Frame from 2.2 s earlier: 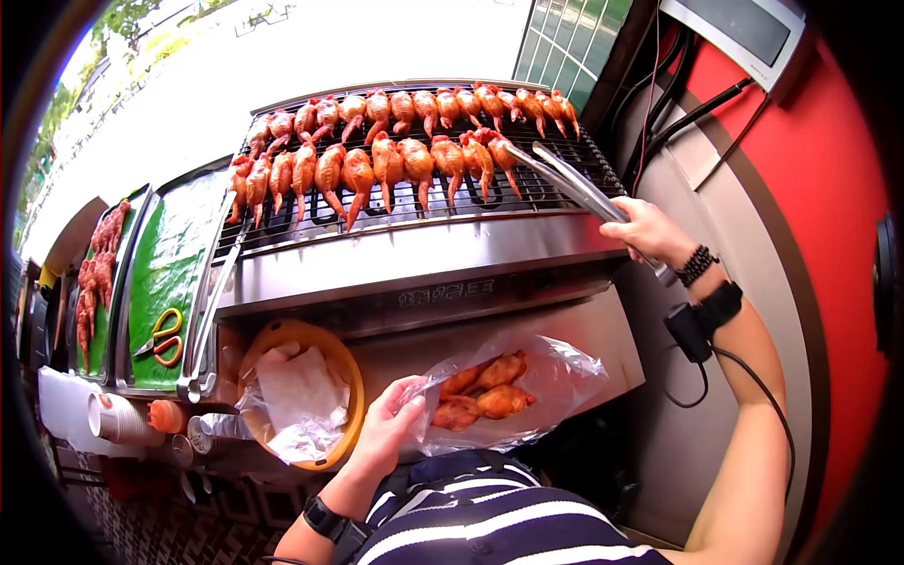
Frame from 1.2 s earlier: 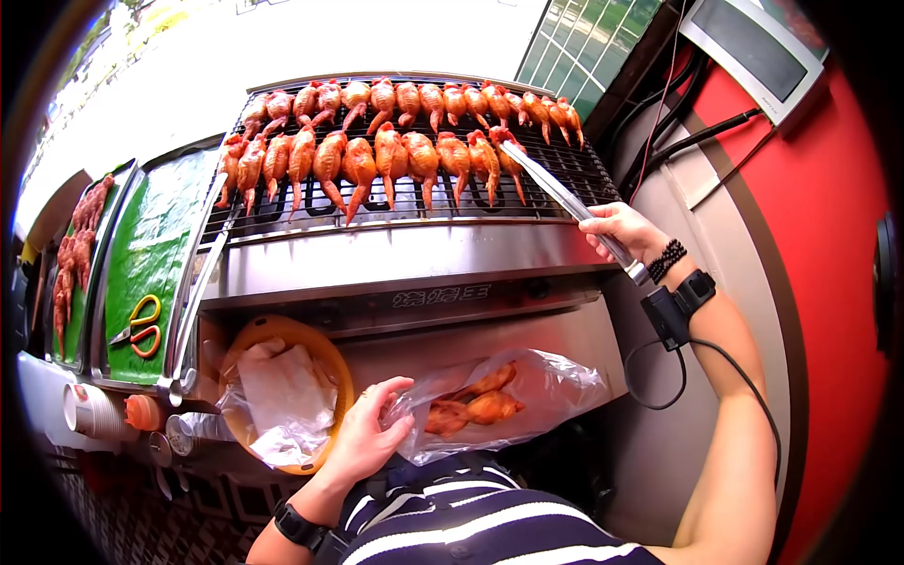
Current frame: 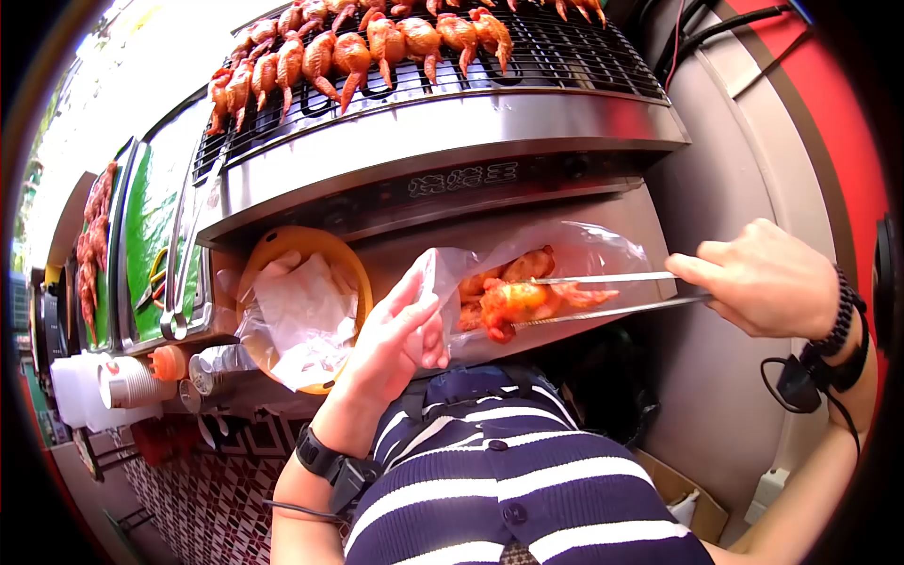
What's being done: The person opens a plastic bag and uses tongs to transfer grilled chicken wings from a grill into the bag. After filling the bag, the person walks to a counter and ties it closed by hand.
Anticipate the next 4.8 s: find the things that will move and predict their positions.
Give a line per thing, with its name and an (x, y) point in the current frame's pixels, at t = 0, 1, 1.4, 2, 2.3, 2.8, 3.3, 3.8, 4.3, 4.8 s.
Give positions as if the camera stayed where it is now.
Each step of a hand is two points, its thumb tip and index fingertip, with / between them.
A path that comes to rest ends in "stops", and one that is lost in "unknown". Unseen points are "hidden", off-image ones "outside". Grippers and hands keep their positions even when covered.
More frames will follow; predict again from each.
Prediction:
metal tongs: (643, 291) (640, 292) (553, 278) (608, 261) (663, 173) (583, 60) (561, 70) (603, 80) (583, 78) (593, 79)
clear plastic bag: (525, 285) (525, 285) (516, 297) (539, 280) (538, 266) (518, 272) (503, 274) (529, 261) (537, 261) (528, 266)
grilled chicken wing: (528, 301) (525, 299) (482, 287) (494, 287) (496, 281) (471, 284) (457, 286) (480, 278) (494, 277) (480, 281)
grilled chicken wing: (492, 34) (492, 34) (492, 34) (492, 34) (492, 34) (492, 34) (490, 31) (520, 28) (498, 31) (499, 33)
left hand: (434, 298)/(437, 260) (437, 298)/(457, 266) (439, 311)/(468, 281) (440, 292)/(468, 259) (441, 303)/(458, 266) (417, 308)/(450, 266) (415, 308)/(446, 265) (434, 303)/(451, 254) (456, 297)/(467, 247) (438, 305)/(457, 255)
right hand: (722, 291)/(703, 274) (712, 298)/(698, 273) (602, 277)/(593, 263) (672, 276)/(640, 235) (749, 225)/(716, 167) (589, 76)/(602, 87) (564, 81)/(570, 88) (629, 104)/(609, 103) (596, 103)/(594, 107) (604, 104)/(603, 105)

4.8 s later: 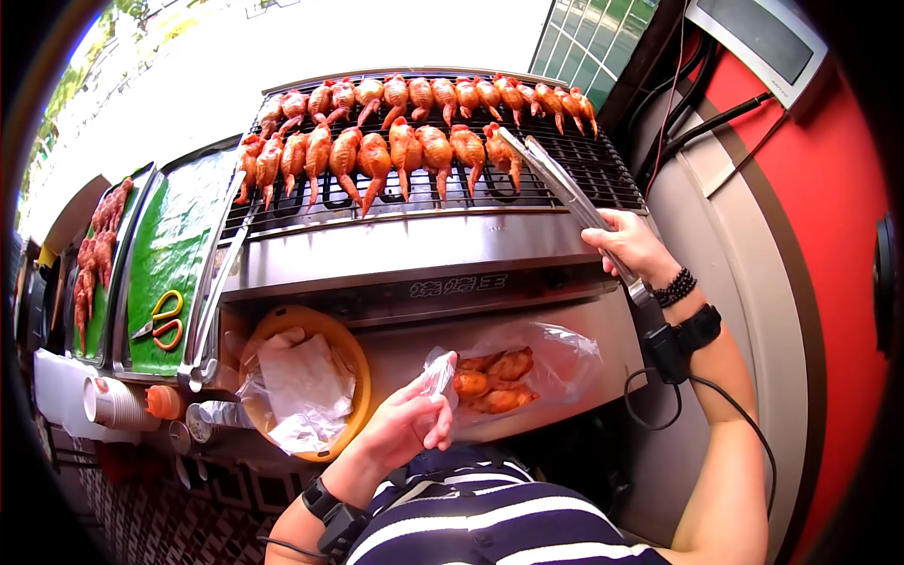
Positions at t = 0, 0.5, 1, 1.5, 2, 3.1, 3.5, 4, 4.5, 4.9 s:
metal tongs: (579, 209) (533, 200) (502, 197) (507, 193) (556, 209) (546, 377) (594, 376) (503, 200) (466, 194) (477, 203)
clear plastic bag: (511, 373) (495, 377) (474, 381) (470, 379) (489, 374) (496, 379) (500, 378) (480, 381) (461, 382) (463, 379)
grilled chicken wing: (468, 148) (468, 148) (468, 148) (467, 147) (492, 145) (474, 396) (486, 404) stops
left hand: (438, 400)/(454, 360) (426, 405)/(449, 364) (414, 404)/(444, 367) (412, 403)/(443, 367) (419, 397)/(444, 359) (429, 400)/(458, 372) (426, 386)/(455, 359) (416, 392)/(449, 362) (407, 394)/(442, 363) (406, 391)/(438, 356)
right hand: (586, 233)/(585, 232) (562, 237)/(573, 226) (531, 230)/(545, 219) (538, 220)/(542, 221) (593, 264)/(581, 235) (601, 368)/(577, 348) (665, 361)/(636, 342) (512, 232)/(522, 238) (458, 208)/(474, 216) (476, 216)/(481, 222)

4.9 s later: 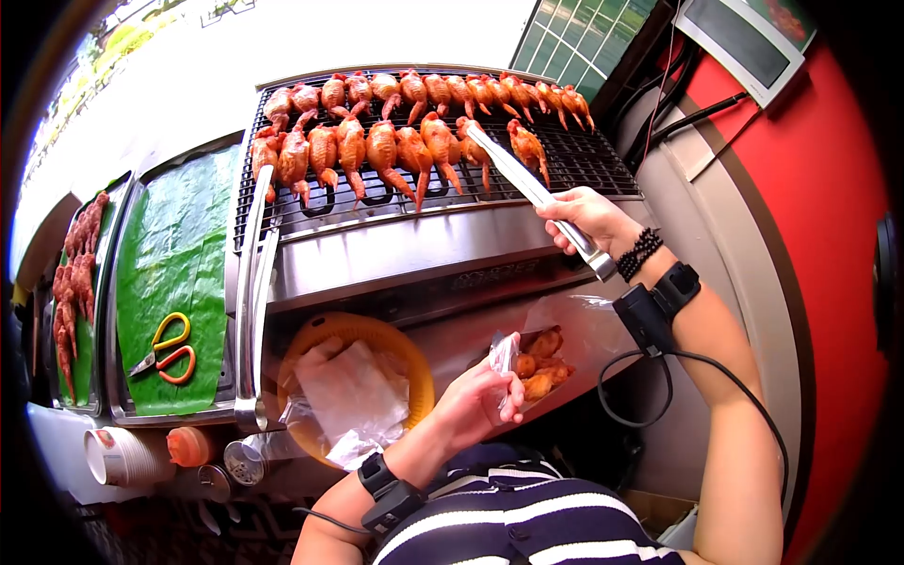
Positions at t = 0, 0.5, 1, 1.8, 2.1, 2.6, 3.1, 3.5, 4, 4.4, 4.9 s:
metal tongs: (537, 195) (648, 313) (619, 427) (622, 401) (652, 415) (659, 460) (559, 229) (495, 196) (625, 291) (622, 481) (608, 440)
clear plastic bag: (554, 353) (558, 351) (558, 349) (551, 353) (566, 361) (557, 373) (553, 383) (542, 376) (547, 372) (549, 370) (536, 369)
grilled chicken wing: (473, 144) (580, 235) (556, 358) (543, 344) (554, 352) hidden hidden hidden hidden hidden hidden
grilled chicken wing: (441, 144) (441, 144) (441, 144) (441, 144) (441, 144) (441, 144) (441, 144) (440, 144) (550, 201) (565, 408) (560, 374)
left hand: (506, 375)/(520, 338) (514, 366)/(520, 329) (521, 383)/(525, 343) (513, 391)/(525, 351) (524, 376)/(533, 338) (525, 382)/(530, 344) (525, 394)/(537, 360) (518, 394)/(530, 352) (508, 389)/(521, 348) (510, 394)/(523, 353) (513, 418)/(528, 374)
right hand: (539, 207)/(540, 212) (689, 367)/(658, 357) (637, 446)/(615, 448) (625, 408)/(612, 414) (662, 425)/(644, 423) (689, 504)/(670, 494) (568, 260)/(562, 259) (489, 202)/(500, 210) (662, 340)/(636, 322) (661, 533)/(635, 520) (629, 453)/(608, 460)

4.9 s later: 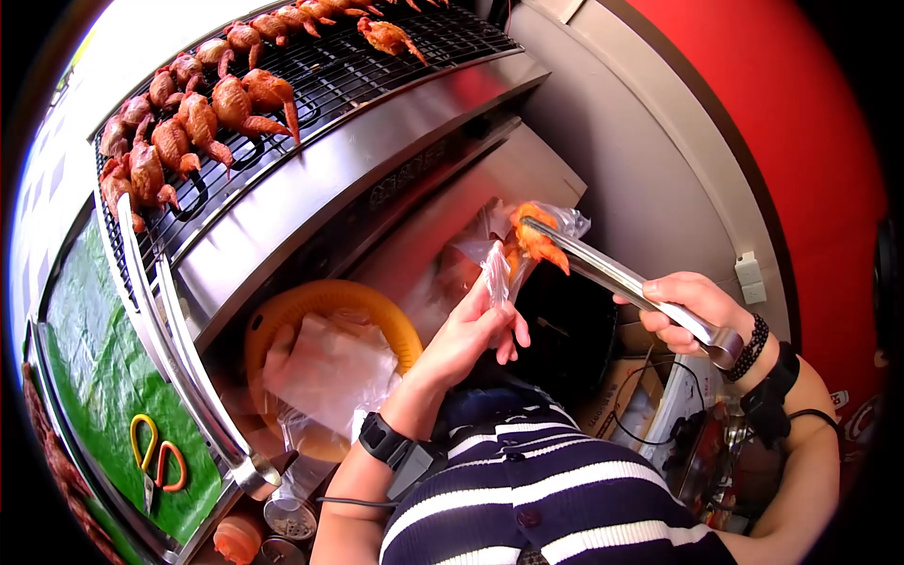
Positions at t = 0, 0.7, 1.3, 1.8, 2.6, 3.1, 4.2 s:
metal tongs: (621, 282) (563, 299) (662, 240) (422, 93) (393, 96) (556, 94) (584, 170)
clear plastic bag: (506, 243) (511, 242) (524, 231) (534, 245) (525, 245) (540, 226) (545, 217)
grilled chicken wing: (537, 236) (506, 236) (522, 233) (527, 241) (525, 242) (528, 234) hidden
grilled chicken wing: (268, 93) (268, 93) (268, 93) (268, 93) (270, 83) (411, 58) (521, 250)
left hand: (511, 305)/(498, 253) (492, 277)/(479, 228) (490, 263)/(475, 213) (505, 282)/(488, 230) (504, 282)/(484, 229) (494, 268)/(470, 224) (513, 265)/(500, 229)
right hand: (651, 286)/(630, 302) (572, 301)/(575, 326) (735, 285)/(697, 279) (457, 119)/(443, 111) (421, 109)/(410, 114) (628, 126)/(585, 99) (638, 138)/(611, 133)

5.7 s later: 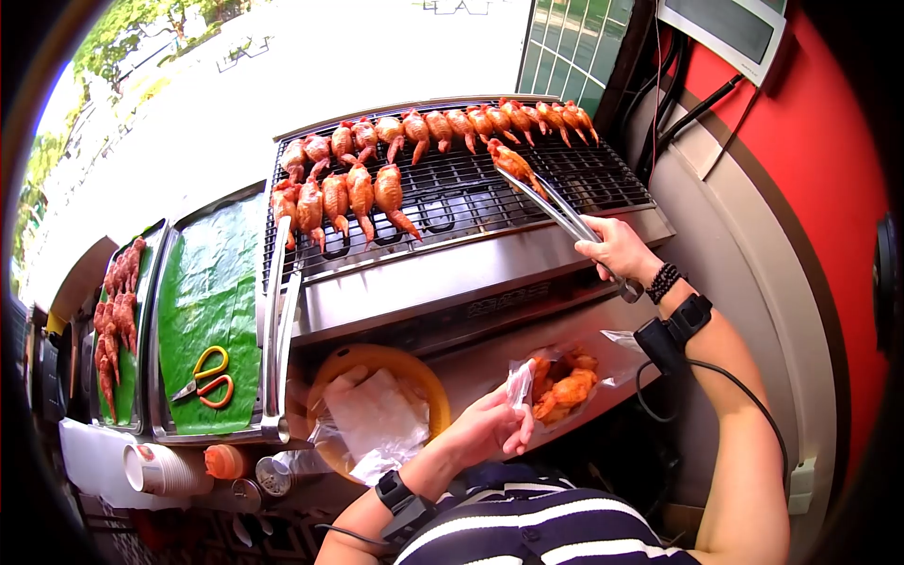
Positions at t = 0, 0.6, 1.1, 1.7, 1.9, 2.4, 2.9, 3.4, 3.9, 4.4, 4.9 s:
metal tongs: (565, 222) (473, 239) (481, 251) (512, 216) (576, 197) (625, 227) (603, 213) (626, 228) stops
clear plastic bag: (568, 383) (544, 396) (550, 396) (564, 393) (574, 384) (579, 381) (579, 385) (580, 384) (587, 389) (607, 382) (571, 447)
grilled chicken wing: (513, 165) (427, 175) (425, 186) stops
grilled chicken wing: (569, 391) (540, 411) (546, 410) (567, 402) (578, 396) (587, 389) (588, 393) (591, 394) (605, 392) (624, 392) (582, 471)
left hand: (520, 410)/(534, 368) (519, 414)/(534, 373) (517, 411)/(533, 371) (518, 414)/(528, 369) (516, 415)/(525, 369) (521, 417)/(527, 372) (523, 423)/(532, 377) (521, 422)/(535, 381) (539, 402)/(525, 368) (543, 414)/(573, 381) (560, 501)/(545, 498)
right hand: (579, 245)/(579, 243) (483, 264)/(489, 255) (489, 285)/(497, 256) (523, 247)/(525, 246) (592, 230)/(593, 221) (666, 251)/(655, 222) (624, 230)/(617, 205) (676, 335)/(685, 330) (651, 348)/(648, 302) (678, 355)/(655, 305) (649, 373)/(628, 325)

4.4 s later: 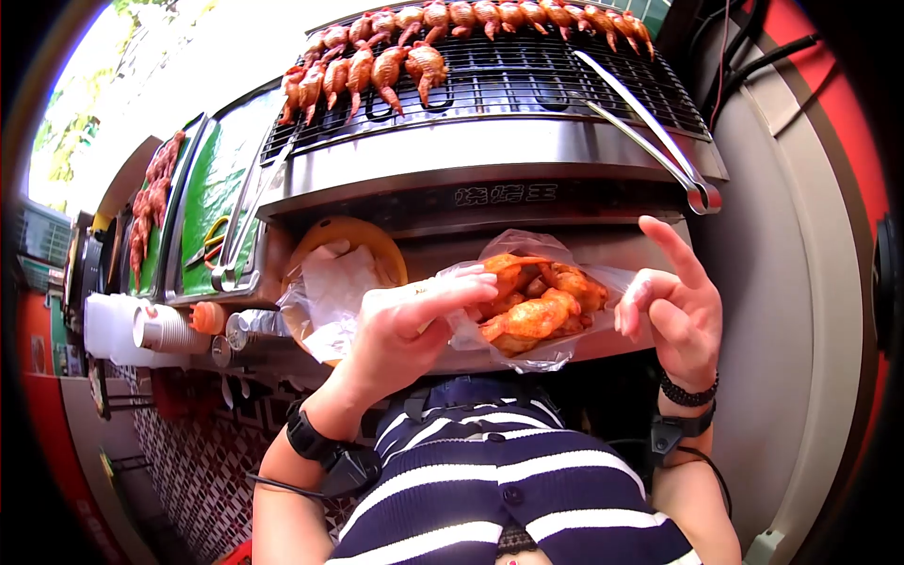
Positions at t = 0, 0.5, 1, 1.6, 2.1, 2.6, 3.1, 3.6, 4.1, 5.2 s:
clear plastic bag: (534, 302) (463, 370) (329, 491) outside outside outside outside outside hidden hidden
grilled chicken wing: (534, 319) (461, 384) (333, 497) hidden hidden hidden hidden hidden hidden hidden
left hand: (444, 316)/(487, 285) (426, 432)/(413, 420) (322, 525)/(319, 522) outside outside outside outside outside unknown
right hand: (655, 306)/(641, 221) (604, 314)/(593, 235) (423, 494)/(387, 438) outside/(206, 550) outside outside outside outside unknown

